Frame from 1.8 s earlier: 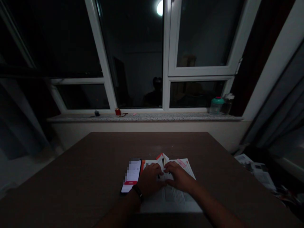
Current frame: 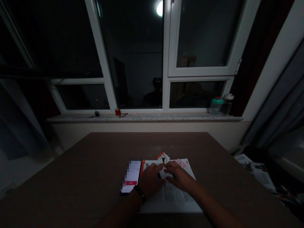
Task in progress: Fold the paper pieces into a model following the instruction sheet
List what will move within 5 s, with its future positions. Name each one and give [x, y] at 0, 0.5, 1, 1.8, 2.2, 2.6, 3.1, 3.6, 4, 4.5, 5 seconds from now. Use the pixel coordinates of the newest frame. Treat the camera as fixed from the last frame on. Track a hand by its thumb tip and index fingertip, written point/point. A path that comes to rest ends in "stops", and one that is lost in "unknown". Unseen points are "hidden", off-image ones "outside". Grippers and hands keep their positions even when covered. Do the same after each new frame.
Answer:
folded white, red and black paper model: [163, 164] [163, 162] [163, 163] [163, 162] [163, 162] [163, 162] [164, 165] [165, 166] [164, 173] stops
left hand: [163, 181]/[164, 167] [167, 192]/[166, 169] [160, 188]/[165, 176] [162, 181]/[166, 171] [161, 177]/[165, 172] [166, 184]/[165, 171] [163, 190]/[163, 176] [163, 190]/[165, 175] [149, 181]/[161, 177] [157, 181]/[161, 172] [155, 165]/[156, 160]
right hand: [169, 179]/[164, 174] [168, 186]/[164, 175] [171, 177]/[163, 174] [169, 176]/[163, 173] [168, 176]/[163, 173] [166, 186]/[162, 173] [170, 174]/[166, 172] [170, 177]/[166, 177] [170, 176]/[166, 172] [169, 182]/[166, 173] [167, 168]/[169, 176]

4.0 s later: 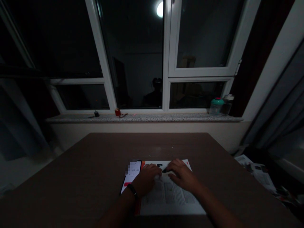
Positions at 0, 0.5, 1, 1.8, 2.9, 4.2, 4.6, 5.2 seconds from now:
left hand: [149, 182]/[161, 178] [157, 182]/[162, 173] [155, 165]/[156, 161] [160, 183]/[164, 171] [162, 184]/[163, 174] [166, 193]/[165, 175] [165, 193]/[166, 176] [163, 174]/[162, 165]
right hand: [170, 176]/[167, 173] [169, 183]/[166, 174] [167, 169]/[169, 177] [172, 175]/[162, 170] [168, 187]/[165, 170] [172, 189]/[167, 175] [171, 193]/[165, 176] [168, 167]/[168, 172]

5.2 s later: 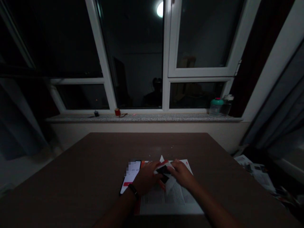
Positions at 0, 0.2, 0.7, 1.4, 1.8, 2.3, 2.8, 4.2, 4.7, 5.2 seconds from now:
folded white, red and black paper model: [165, 174] [165, 172] [164, 169] [164, 167] [162, 166] [163, 167] [163, 166] [165, 169] [164, 167] [164, 166]
left hand: [162, 174]/[162, 165] [160, 174]/[161, 171] [165, 185]/[169, 181] [173, 194]/[170, 182] [172, 193]/[170, 182] [173, 201]/[173, 181] [170, 201]/[171, 181] [176, 200]/[173, 179] [177, 200]/[174, 180] [172, 194]/[171, 175]
right hand: [168, 167]/[168, 172] [167, 163]/[167, 168] [168, 164]/[169, 169] [171, 167]/[169, 163] [170, 168]/[169, 165] [170, 169]/[171, 170] [172, 174]/[165, 172] [172, 167]/[173, 168] [171, 167]/[170, 169] [175, 170]/[171, 171]

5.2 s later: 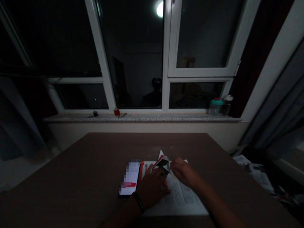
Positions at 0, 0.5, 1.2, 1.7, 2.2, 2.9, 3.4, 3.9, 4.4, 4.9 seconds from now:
left hand: [172, 194]/[171, 175] [169, 204]/[169, 175] [167, 205]/[169, 180] [165, 203]/[166, 188] [164, 205]/[168, 190] [166, 207]/[169, 187] [167, 207]/[170, 190] [166, 206]/[170, 189] [166, 198]/[165, 190] [169, 203]/[172, 186]
right hand: [175, 171]/[170, 171] [173, 175]/[164, 173] [176, 176]/[167, 177] [175, 177]/[166, 177] [175, 178]/[166, 177] [171, 177]/[167, 179] [170, 177]/[167, 174] [174, 169]/[168, 171] [174, 169]/[173, 168] [169, 173]/[163, 171]

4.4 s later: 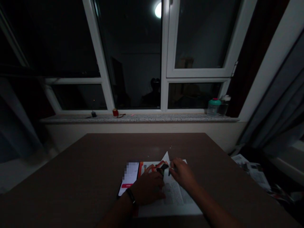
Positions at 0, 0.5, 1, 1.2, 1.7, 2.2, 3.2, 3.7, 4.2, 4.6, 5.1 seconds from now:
folded white, red and black paper model: [164, 168] [162, 166] [161, 172] [161, 173] [161, 173] [159, 173] [160, 169] stops
left hand: [165, 199]/[164, 190] [168, 203]/[171, 186] [157, 174]/[155, 172] [156, 175]/[156, 173] [156, 170]/[155, 172] [152, 171]/[155, 165] [156, 170]/[155, 171] [163, 185]/[164, 170] [160, 192]/[165, 173] [159, 197]/[166, 177] [161, 200]/[167, 181]
right hand: [173, 169]/[172, 169] [169, 174]/[162, 171] [167, 181]/[161, 181] [165, 183]/[160, 181] [165, 184]/[161, 184] [163, 184]/[159, 185] [167, 178]/[163, 175] [168, 177]/[164, 176] [169, 177]/[162, 173] stops

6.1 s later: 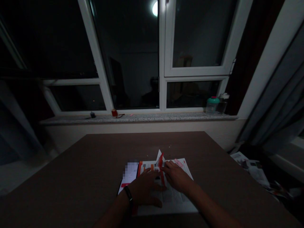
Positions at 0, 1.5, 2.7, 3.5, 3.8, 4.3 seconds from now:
left hand: [161, 210]/[166, 191] [156, 181]/[158, 175] [156, 175]/[157, 173] [155, 178]/[161, 174] stops
right hand: [167, 175]/[160, 171] [166, 175]/[162, 177] [168, 174]/[164, 169] [167, 175]/[163, 174] stops

